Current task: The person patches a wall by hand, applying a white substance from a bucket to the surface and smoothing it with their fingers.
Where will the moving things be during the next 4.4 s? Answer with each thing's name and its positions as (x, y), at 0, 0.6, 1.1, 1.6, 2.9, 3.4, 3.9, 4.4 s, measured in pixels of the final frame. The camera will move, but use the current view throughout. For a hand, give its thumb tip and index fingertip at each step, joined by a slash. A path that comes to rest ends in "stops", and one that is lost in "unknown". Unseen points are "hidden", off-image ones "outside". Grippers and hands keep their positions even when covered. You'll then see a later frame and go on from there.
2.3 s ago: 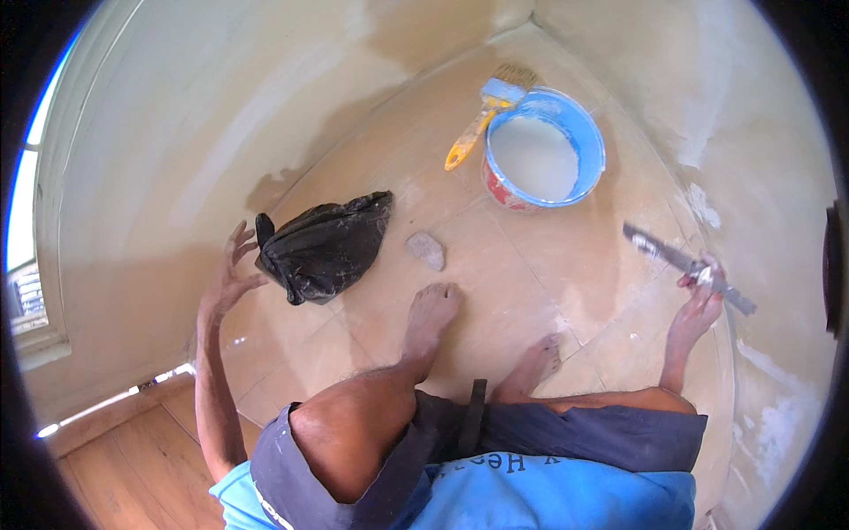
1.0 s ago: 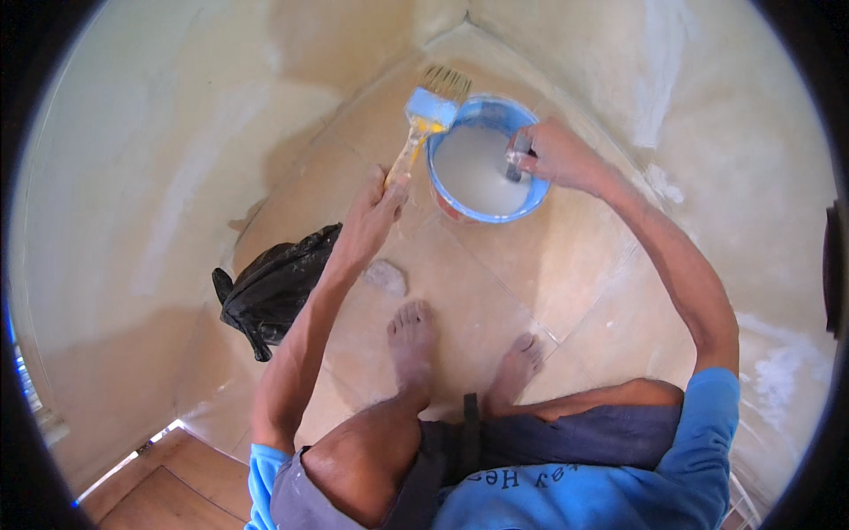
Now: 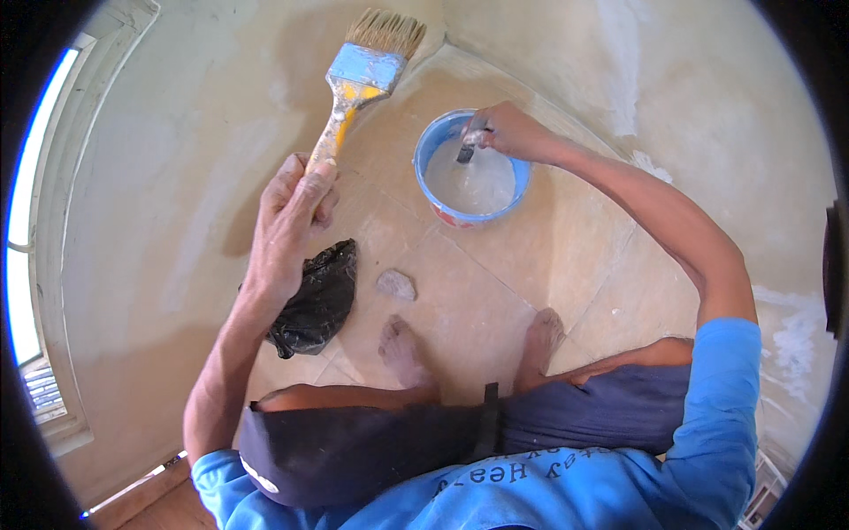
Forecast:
yellow-handled paintbrush with blue band: (345, 106) (428, 90) (304, 133) (307, 132) (353, 125) (357, 122) (357, 132) (360, 129)
flat gray metal stirring stick: (471, 140) (457, 169) (450, 180) (458, 169) (485, 152) (484, 149) (467, 149) (457, 149)
left hand: (327, 163)/(331, 183) (380, 159)/(400, 182) (318, 179)/(342, 194) (319, 176)/(344, 192) (358, 173)/(375, 195) (359, 172)/(376, 196) stops
right hand: (468, 143)/(467, 133) (457, 164)/(460, 160) (462, 180)/(459, 179) (453, 157)/(460, 165) (484, 148)/(494, 153) (483, 145)/(487, 144) (469, 150)/(466, 144) (456, 148)/(454, 142)

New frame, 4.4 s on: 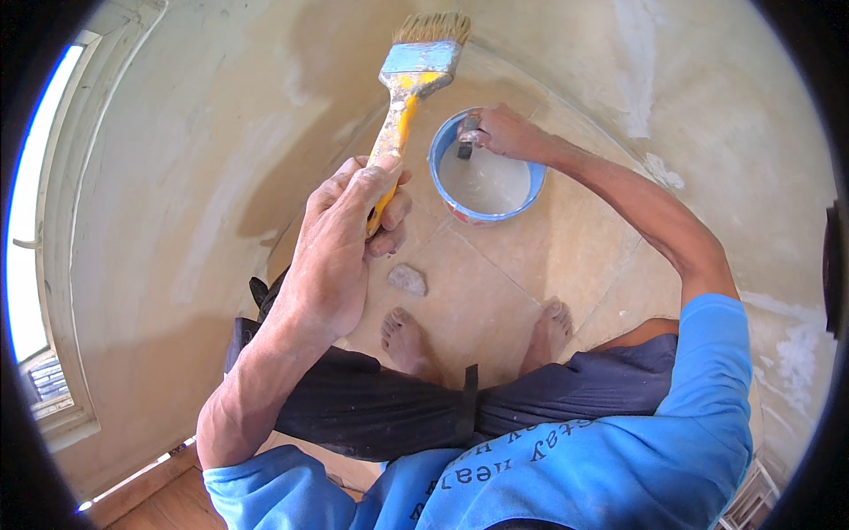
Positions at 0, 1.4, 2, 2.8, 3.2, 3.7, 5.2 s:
flat gray metal stirring stick: (467, 138) (489, 138) (488, 138) (496, 167) (503, 151) (501, 149) (484, 129)
right hand: (466, 137)/(464, 130) (493, 139)/(488, 134) (491, 141)/(489, 134) (495, 154)/(501, 160) (503, 147)/(509, 144) (500, 143)/(509, 145) (485, 128)/(486, 128)

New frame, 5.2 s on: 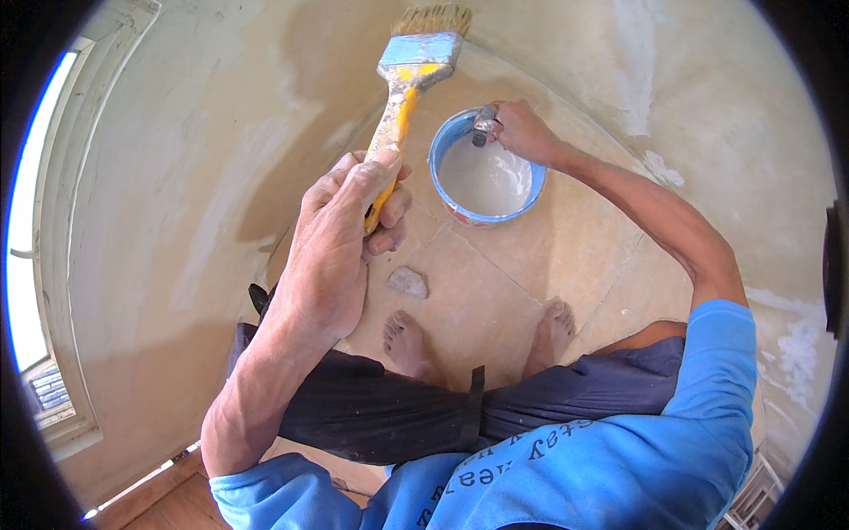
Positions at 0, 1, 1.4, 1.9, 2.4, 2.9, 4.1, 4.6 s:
flat gray metal stirring stick: (483, 127) (476, 166) (472, 132) (485, 152) (476, 161) (491, 141) (489, 133) (489, 127)
right hand: (484, 127)/(485, 126) (475, 168)/(480, 171) (479, 131)/(475, 124) (490, 149)/(498, 150) (481, 167)/(493, 172) (501, 144)/(498, 139) (493, 131)/(489, 127) (491, 125)/(495, 128)

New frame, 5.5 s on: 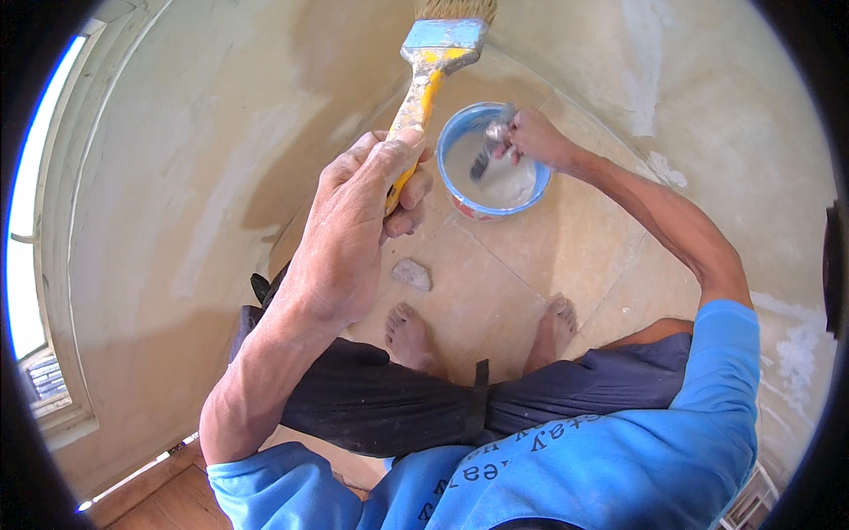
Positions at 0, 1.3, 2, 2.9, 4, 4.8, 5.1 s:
yellow-handled paintbrush with blue band: (426, 79) (421, 81) (422, 78) (420, 84) (419, 80) (403, 101) (438, 145)
flat gray metal stirring stick: (490, 144) (492, 168) (488, 164) (496, 124) (504, 151) (509, 126) (515, 160)
left hand: (412, 128)/(428, 159) (408, 127)/(423, 160) (411, 127)/(426, 158) (408, 129)/(423, 160) (406, 127)/(421, 155) (390, 132)/(396, 158) (436, 172)/(439, 188)
right hand: (497, 133)/(497, 143) (492, 163)/(496, 164) (492, 158)/(497, 161) (505, 125)/(502, 122) (507, 140)/(507, 143) (514, 132)/(506, 127) (523, 162)/(505, 158)

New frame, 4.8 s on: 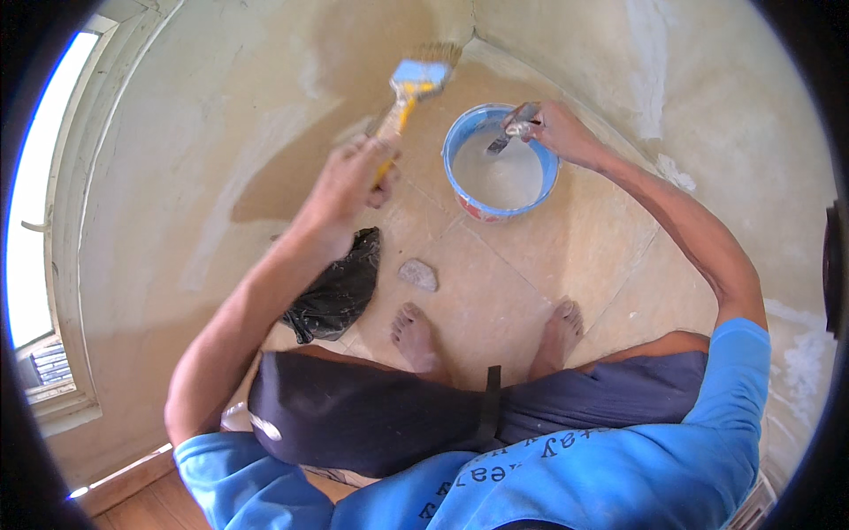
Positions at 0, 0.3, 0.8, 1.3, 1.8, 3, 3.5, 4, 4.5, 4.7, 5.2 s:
yellow-handled paintbrush with blue band: (405, 105) (440, 149) (444, 147) (447, 147) (445, 148) (438, 144) stops
flat gray metal stirring stick: (512, 130) (518, 163) (520, 193) stops
left hand: (388, 135)/(395, 162) (438, 176)/(441, 192) (444, 177)/(443, 195) (441, 180)/(447, 199) (445, 180)/(447, 200) (480, 316)/(471, 319) (488, 330)/(477, 331) stops
right hand: (516, 135)/(508, 130) (525, 166)/(508, 161) (544, 181)/(516, 182) (657, 318)/(659, 301) (566, 310)/(573, 308) stops

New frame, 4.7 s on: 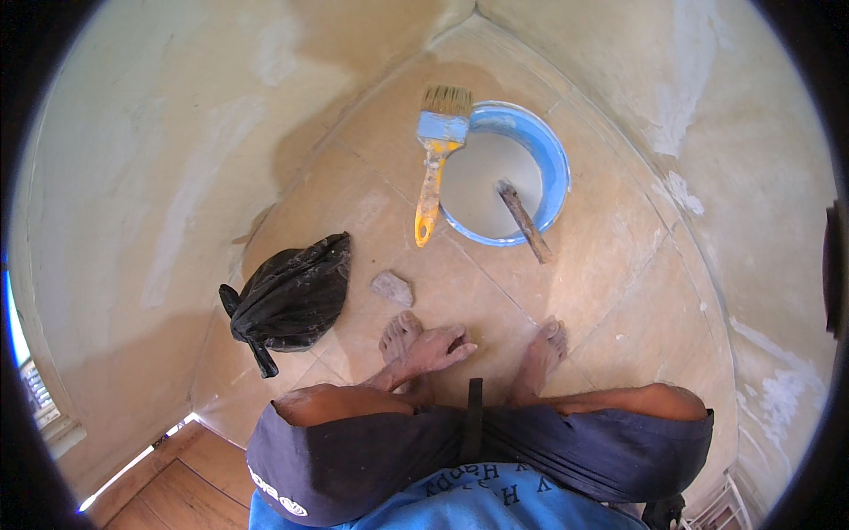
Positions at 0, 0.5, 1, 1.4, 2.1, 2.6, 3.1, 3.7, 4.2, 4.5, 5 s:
flat gray metal stirring stick: (524, 221) (524, 221) (524, 221) (524, 221) (524, 221) (524, 183) (533, 172) (527, 160) (502, 136) (505, 165) (510, 138)
right hand: (550, 326)/(563, 320) (550, 327)/(563, 320) (552, 328)/(564, 320) (551, 329)/(564, 320) (600, 318)/(610, 283) (540, 197)/(523, 177) (550, 178)/(539, 170) (544, 163)/(526, 155) (525, 140)/(505, 129) (522, 167)/(507, 159) (527, 142)/(506, 130)

